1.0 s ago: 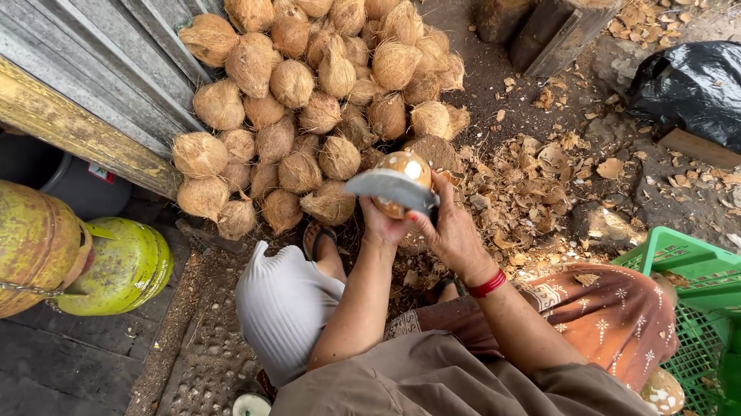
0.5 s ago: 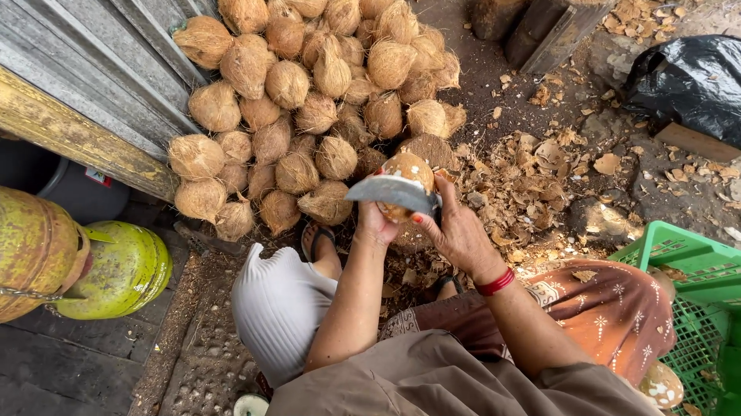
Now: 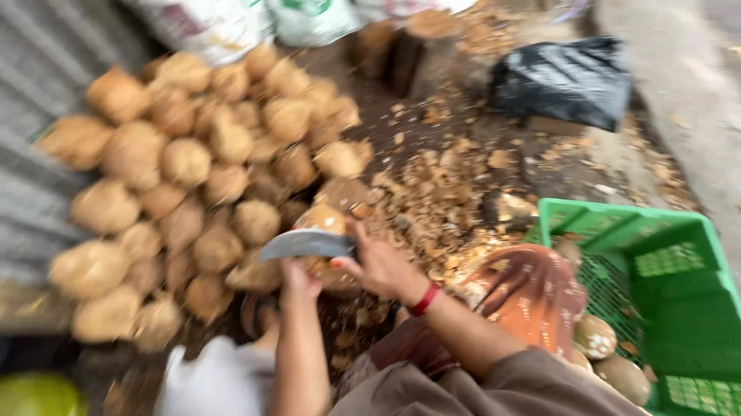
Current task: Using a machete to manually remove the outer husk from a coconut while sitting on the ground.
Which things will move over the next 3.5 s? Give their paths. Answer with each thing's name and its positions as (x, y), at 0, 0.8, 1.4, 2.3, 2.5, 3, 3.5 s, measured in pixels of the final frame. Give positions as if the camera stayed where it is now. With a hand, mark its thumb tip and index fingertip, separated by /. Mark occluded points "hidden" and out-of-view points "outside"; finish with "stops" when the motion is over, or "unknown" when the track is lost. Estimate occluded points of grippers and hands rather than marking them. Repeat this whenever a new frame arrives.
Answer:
peeled coconut with white patches: (321, 235) (314, 244) (297, 240) (309, 229) (305, 232) (318, 234) (334, 236)
curved machete: (315, 244) (380, 274) (353, 310) (375, 243) (379, 223) (377, 218) (375, 199)
left hand: (279, 230)/(299, 246) (271, 241)/(300, 233) (260, 249)/(280, 226) (266, 233)/(293, 218) (259, 234)/(292, 222) (280, 222)/(296, 214) (353, 260)/(317, 206)
right hand: (330, 262)/(341, 224) (378, 258)/(363, 272) (356, 324)/(355, 323) (376, 280)/(376, 264) (370, 262)/(372, 241) (367, 234)/(361, 222) (371, 215)/(359, 233)

